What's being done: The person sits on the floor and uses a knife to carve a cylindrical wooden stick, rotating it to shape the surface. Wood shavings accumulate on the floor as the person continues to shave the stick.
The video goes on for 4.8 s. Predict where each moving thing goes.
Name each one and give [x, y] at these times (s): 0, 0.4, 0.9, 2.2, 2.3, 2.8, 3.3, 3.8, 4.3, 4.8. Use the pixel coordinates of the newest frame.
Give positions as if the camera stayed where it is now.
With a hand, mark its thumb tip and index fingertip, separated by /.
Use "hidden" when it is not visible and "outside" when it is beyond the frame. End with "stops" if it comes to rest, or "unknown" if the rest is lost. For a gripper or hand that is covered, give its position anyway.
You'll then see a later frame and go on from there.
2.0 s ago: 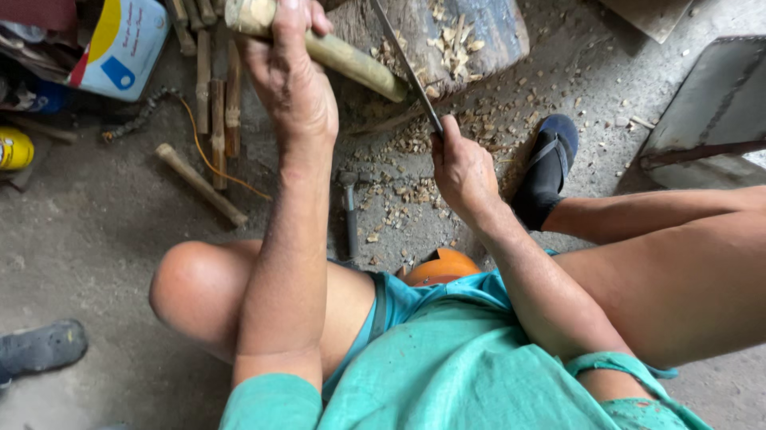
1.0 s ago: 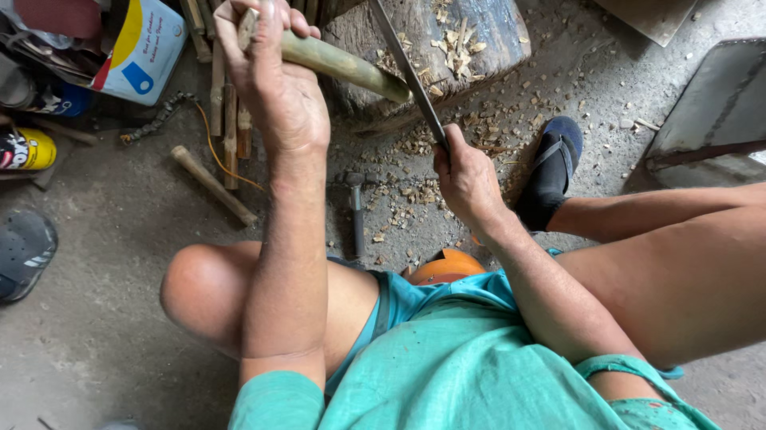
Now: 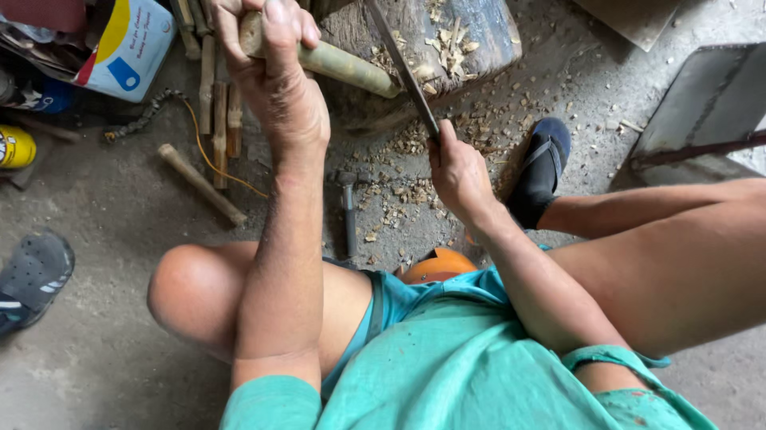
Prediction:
greenish wooden stick with orange patch: [328, 60] [328, 59] [330, 63] [323, 76] [325, 72] [312, 64] [322, 76] [318, 69] [315, 59] [312, 56]
left hand: [277, 14]/[271, 11] [283, 19]/[278, 17] [278, 24]/[284, 26] [284, 38]/[268, 42] [283, 38]/[267, 35] [234, 12]/[239, 27] [277, 35]/[265, 48] [275, 26]/[258, 34] [238, 25]/[248, 29] [247, 22]/outside
right hand: [428, 138]/[436, 133] [426, 140]/[435, 135] [443, 141]/[445, 133] [433, 139]/[444, 136] [438, 143]/[444, 138] [436, 141]/[442, 138] [425, 132]/[434, 134] [431, 131]/[439, 127] [438, 134]/[442, 128] [429, 136]/[431, 127]

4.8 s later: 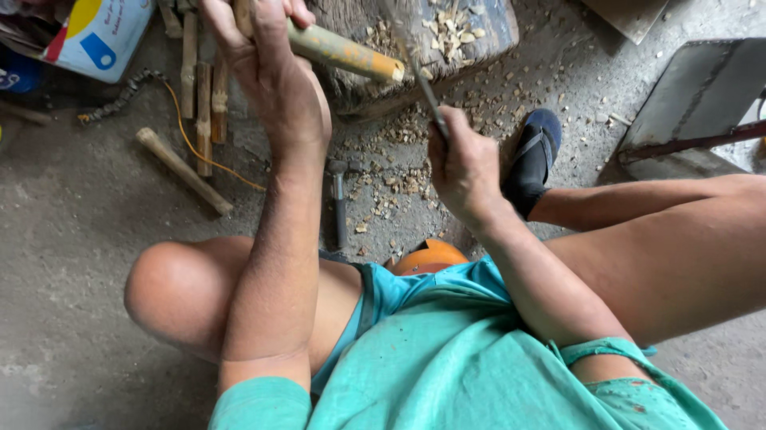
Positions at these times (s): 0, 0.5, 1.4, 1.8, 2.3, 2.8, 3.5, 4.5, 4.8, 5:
large knife with orange-red handle: [427, 92] [418, 89] [441, 84] [437, 95] [438, 89] [439, 92] [431, 86] [420, 102] [426, 103] [418, 105]
greenish wooden stick with orange patch: [327, 47] [326, 48] [325, 68] [328, 82] [340, 57] [340, 52] [338, 50] [332, 63] stops
left hand: [263, 7]/outside [272, 1]/outside [204, 19]/[243, 31] [220, 38]/[248, 46] [296, 20]/[274, 12] [307, 12]/[288, 12] [302, 6]/[278, 4] [302, 27]/[287, 24] [300, 25]/[283, 12] [299, 27]/[285, 25]
right hand: [436, 134]/[438, 125] [428, 120]/[437, 122] [446, 125]/[446, 129] [442, 132]/[442, 135] [448, 136]/[448, 127] [447, 134]/[452, 128] [438, 121]/[447, 122] [424, 132]/[436, 133] [436, 147]/[441, 141] [424, 132]/[433, 127]

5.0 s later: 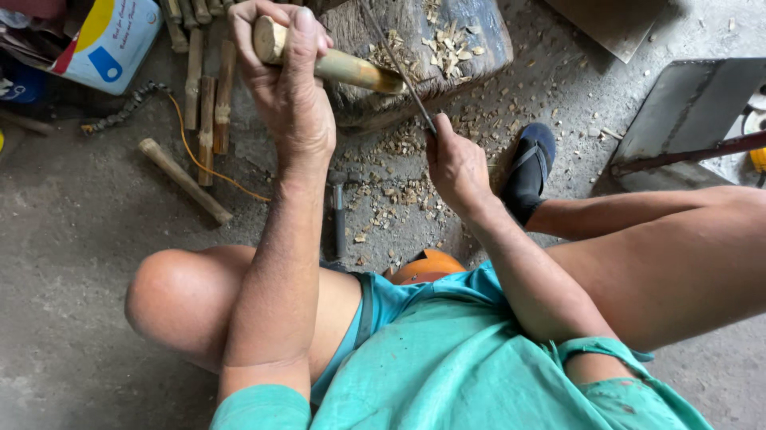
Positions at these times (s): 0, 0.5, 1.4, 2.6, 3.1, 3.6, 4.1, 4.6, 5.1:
large knife with orange-red handle: [418, 103] [425, 92] [424, 98] [419, 85] [424, 95] [424, 85] [428, 83] [436, 77] [430, 99]
left hand: [303, 24]/[288, 22] [300, 12]/[284, 19] [311, 27]/[296, 47] [322, 28]/[299, 44] [330, 39]/[309, 59] [324, 33]/[301, 49] [327, 53]/[302, 63] [317, 44]/[296, 50] [305, 39]/[282, 43]
right hand: [423, 130]/[432, 125] [432, 124]/[440, 124] [432, 127]/[438, 127] [424, 117]/[438, 118] [432, 124]/[439, 127] [433, 118]/[439, 121] [434, 122]/[442, 125] [439, 115]/[446, 117] [436, 128]/[442, 125]

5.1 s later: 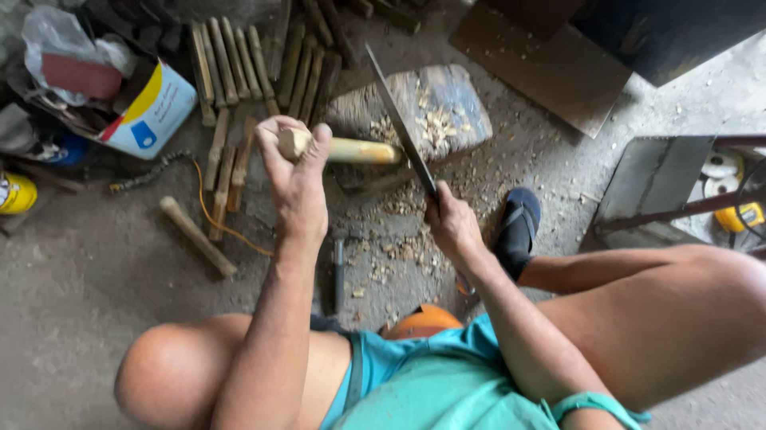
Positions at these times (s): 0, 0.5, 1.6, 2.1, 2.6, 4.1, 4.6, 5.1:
large knife with orange-red handle: [423, 172] [428, 155] [411, 164] [419, 155] [415, 168] [420, 167] [428, 163] [434, 161]
left hand: [320, 129]/[301, 132] [316, 133]/[303, 129] [325, 131]/[314, 130] [321, 127]/[308, 124] [325, 140]/[312, 154] [330, 165]/[305, 150] [334, 161]/[310, 148] [318, 134]/[295, 123]
right hand: [429, 197]/[434, 195] [431, 185]/[435, 185] [415, 189]/[425, 187] [427, 181]/[434, 186] [422, 193]/[430, 196] [425, 193]/[431, 194] [434, 187]/[441, 187] [436, 187]/[441, 190]

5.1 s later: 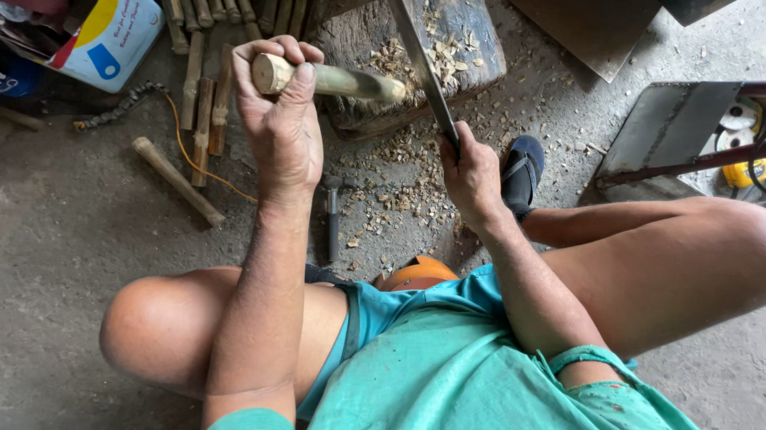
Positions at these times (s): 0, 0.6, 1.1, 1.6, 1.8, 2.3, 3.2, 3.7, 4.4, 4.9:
large knife with orange-red handle: [440, 109] [427, 108] [438, 105] [436, 102] [419, 109] [433, 107] [454, 102] [518, 111] [501, 125] [491, 121]
greenish wooden stick with orange patch: [334, 81] [341, 85] [344, 91] [348, 96] [349, 97] [350, 98] [338, 143] [393, 163] [426, 191] [422, 213]
left hand: [313, 71]/[285, 56] [324, 85]/[295, 76] [334, 98]/[308, 84] [331, 121]/[310, 102] [334, 121]/[314, 100] [334, 122]/[317, 102] [323, 173]/[316, 156] [386, 177]/[380, 173] [438, 228]/[437, 180] [425, 207]/[439, 172]
right hand: [441, 138]/[447, 142] [431, 139]/[444, 143] [441, 136]/[448, 139] [441, 137]/[448, 138] [430, 138]/[437, 141] [439, 137]/[442, 134] [441, 135]/[436, 128] [471, 171]/[472, 131] [457, 199]/[461, 160] [466, 165]/[458, 142]

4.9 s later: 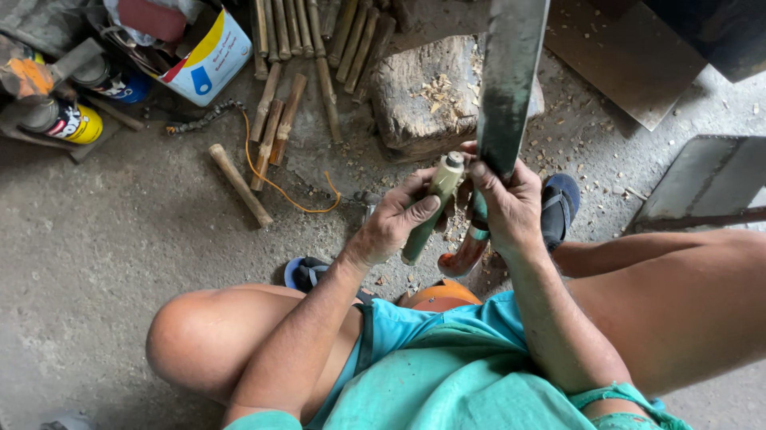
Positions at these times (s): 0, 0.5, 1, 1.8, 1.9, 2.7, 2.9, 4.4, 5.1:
large knife with orange-red handle: [502, 129] [474, 124] [473, 116] [442, 59] [431, 49] [434, 62] [435, 53] [440, 44] [463, 143]
greenish wooden stick with orange patch: [433, 208] [394, 208] [379, 208] [323, 194] [332, 177] [344, 162] [354, 153] [301, 136] [301, 136]
pale tan wooden stick: [328, 100] [328, 100] [328, 100] [328, 100] [328, 100] [328, 100] [328, 100] [361, 18] [419, 100]
left hand: [436, 200]/[452, 173] [401, 188]/[428, 166] [387, 170]/[393, 146] [327, 155]/[326, 142] [331, 147]/[335, 135] [322, 121]/[326, 120] [344, 119]/[340, 117] [350, 100]/[354, 87] [371, 126]/[397, 111]
right hand: [477, 167]/[471, 148] [466, 151]/[451, 146] [458, 141]/[462, 136] [438, 78]/[433, 74] [430, 73]/[426, 64] [419, 80]/[426, 81] [422, 76]/[432, 77] [427, 71]/[431, 68] [454, 154]/[454, 137]

